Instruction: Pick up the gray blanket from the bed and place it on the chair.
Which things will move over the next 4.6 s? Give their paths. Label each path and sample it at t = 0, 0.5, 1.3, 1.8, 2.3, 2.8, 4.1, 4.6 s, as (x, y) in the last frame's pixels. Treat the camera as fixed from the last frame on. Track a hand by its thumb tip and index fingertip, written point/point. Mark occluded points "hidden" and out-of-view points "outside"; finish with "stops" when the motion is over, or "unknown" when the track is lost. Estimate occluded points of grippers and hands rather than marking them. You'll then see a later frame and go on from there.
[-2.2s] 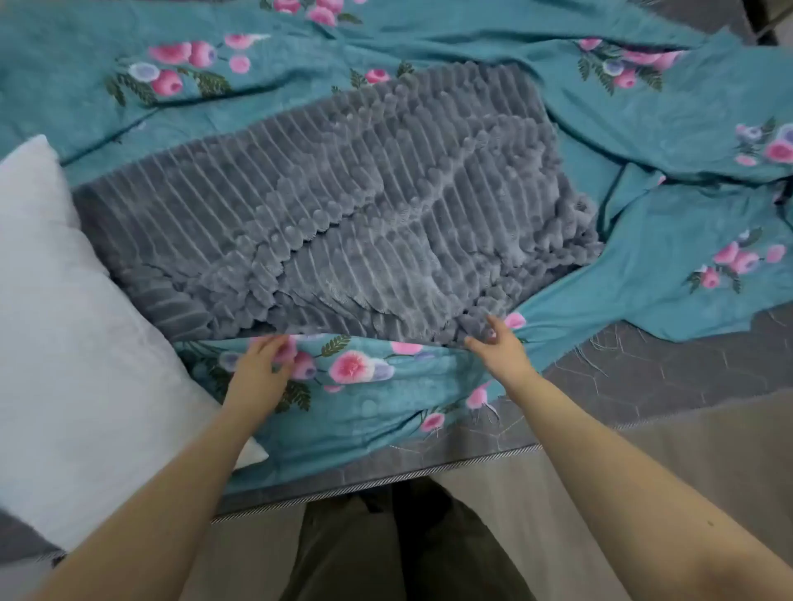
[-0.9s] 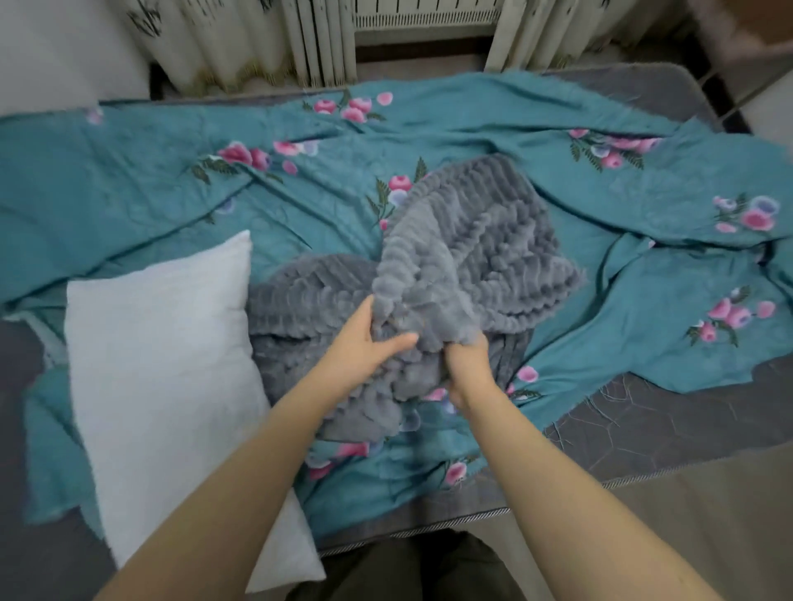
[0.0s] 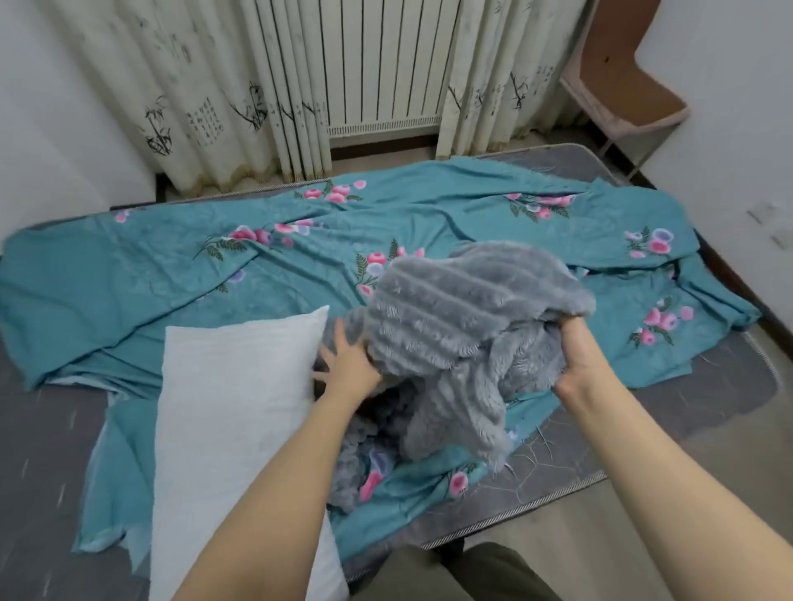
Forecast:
gray ribbed plush blanket: (458, 335) (469, 282) (518, 240) (490, 355) (375, 390) (391, 387) (385, 395) (440, 370)
left hand: (387, 363)/(366, 329) (549, 258)/(526, 256) (427, 183)/(437, 178) (431, 326)/(424, 326) (262, 425)/(225, 423) (290, 426)/(276, 426) (359, 420)/(318, 414) (435, 367)/(429, 343)
right hand: (531, 285)/(506, 286) (486, 297)/(499, 277) (633, 198)/(660, 194) (463, 368)/(460, 323) (486, 404)/(484, 356) (510, 371)/(488, 342) (398, 387)/(421, 371) (487, 334)/(484, 332)

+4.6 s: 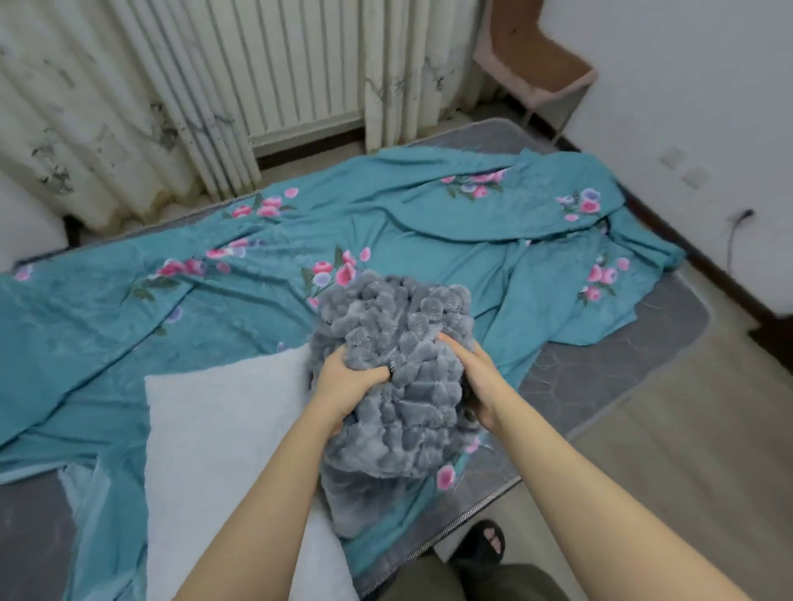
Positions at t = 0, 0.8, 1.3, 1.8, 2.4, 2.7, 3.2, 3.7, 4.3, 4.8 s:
gray ribbed plush blanket: (396, 378) (679, 299) outside outside (774, 177) (732, 144) (635, 84) (584, 4) outside (494, 13)
left hand: (391, 376)/(381, 352) outside outside outside outside outside outside outside outside outside
right hand: (435, 333)/(434, 330) outside outside outside outside outside outside outside outside outside

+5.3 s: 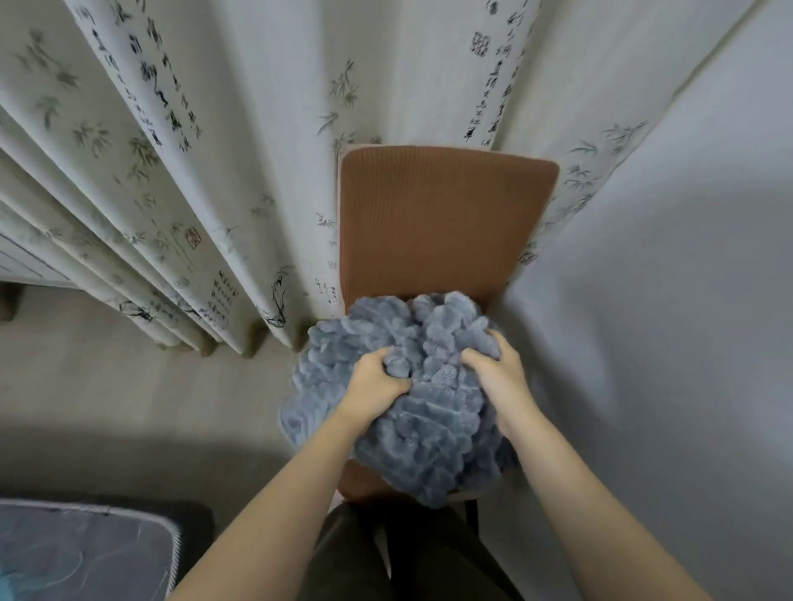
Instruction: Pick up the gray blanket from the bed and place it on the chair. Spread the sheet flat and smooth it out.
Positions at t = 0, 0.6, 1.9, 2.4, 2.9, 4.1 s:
gray ribbed plush blanket: (406, 390) (409, 397) (411, 333) (411, 333) (411, 333) hidden
left hand: (409, 387)/(403, 377) (399, 422)/(376, 413) outside outside outside/(11, 598) outside
right hand: (460, 351)/(462, 331) (434, 417)/(446, 384) unknown

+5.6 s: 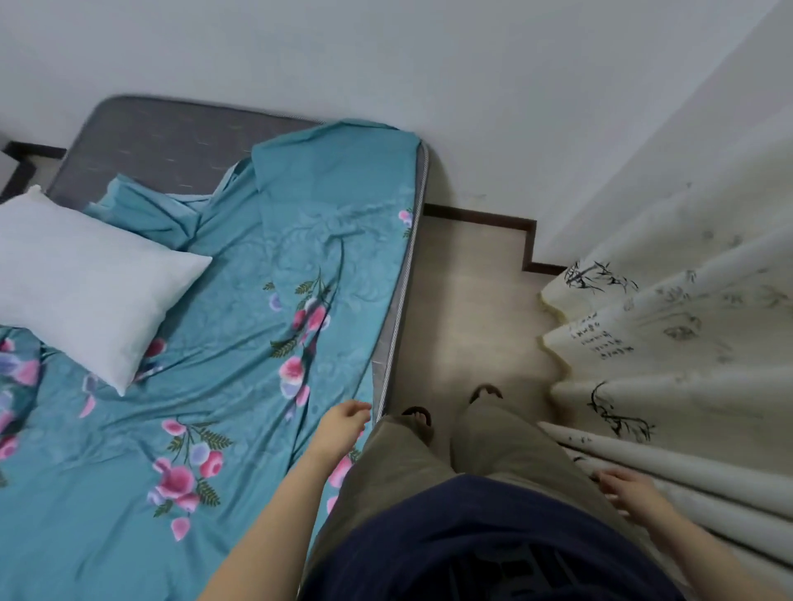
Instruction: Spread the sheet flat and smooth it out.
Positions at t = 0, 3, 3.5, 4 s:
teal floral sheet: (211, 384) (300, 226) (329, 275) (330, 282)
left hand: (365, 415)/(371, 412) (351, 274)/(346, 278) unknown
right hand: (600, 476)/(590, 481) (406, 135)/(403, 130) (456, 147)/(459, 149) (376, 158)/(374, 134)

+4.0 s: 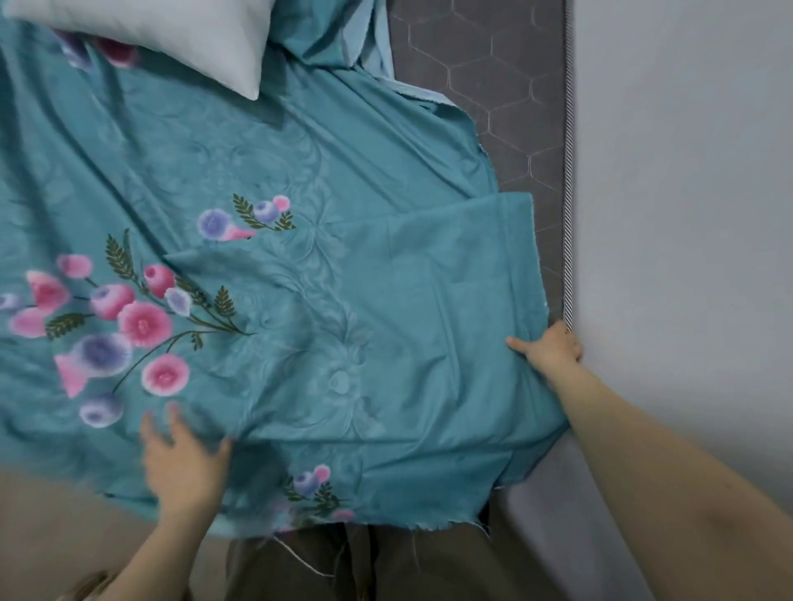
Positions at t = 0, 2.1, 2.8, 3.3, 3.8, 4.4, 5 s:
teal floral sheet: (273, 297) (339, 243) (331, 244) (308, 249) (298, 258) (291, 255) (229, 251)
left hand: (228, 438)/(166, 406) (379, 282)/(366, 229) (274, 379)/(225, 349) (198, 426)/(198, 440) (188, 449)/(190, 459) (290, 407)/(266, 366) (123, 421)/(79, 414)
right hand: (506, 342)/(555, 330) (573, 119)/(578, 115) (530, 357)/(567, 349) (542, 418)/(538, 431) (568, 452)/(570, 460) (475, 379)/(508, 341) (324, 349)/(316, 310)

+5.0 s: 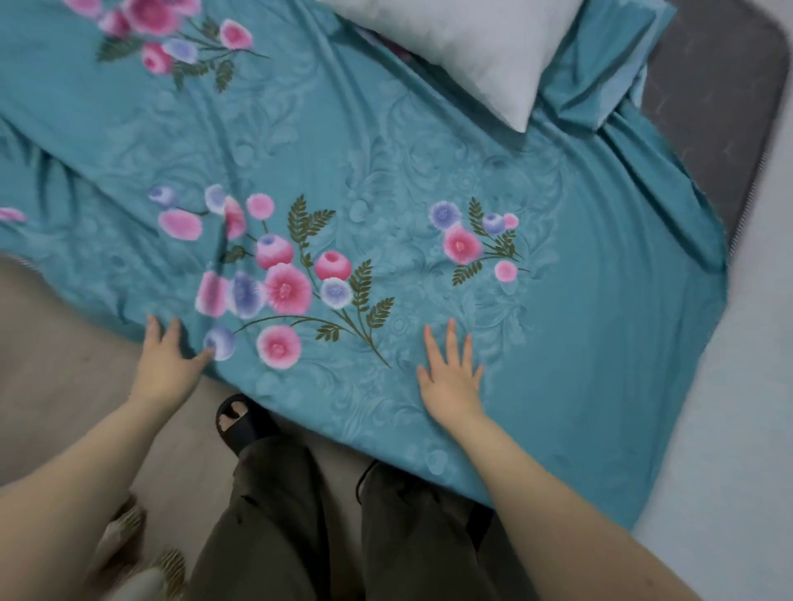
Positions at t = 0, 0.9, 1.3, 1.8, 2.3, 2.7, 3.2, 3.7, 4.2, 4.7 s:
teal floral sheet: (372, 235) (174, 164) (133, 96) (106, 62) outside outside outside outside outside outside
left hand: (213, 348)/(175, 322) (63, 326)/(38, 341) (21, 329)/(28, 332) outside outside outside outside outside outside outside
right hand: (420, 366)/(427, 326) (214, 331)/(210, 284) (178, 276)/(199, 253) (86, 233)/(82, 232) outside outside outside outside outside outside

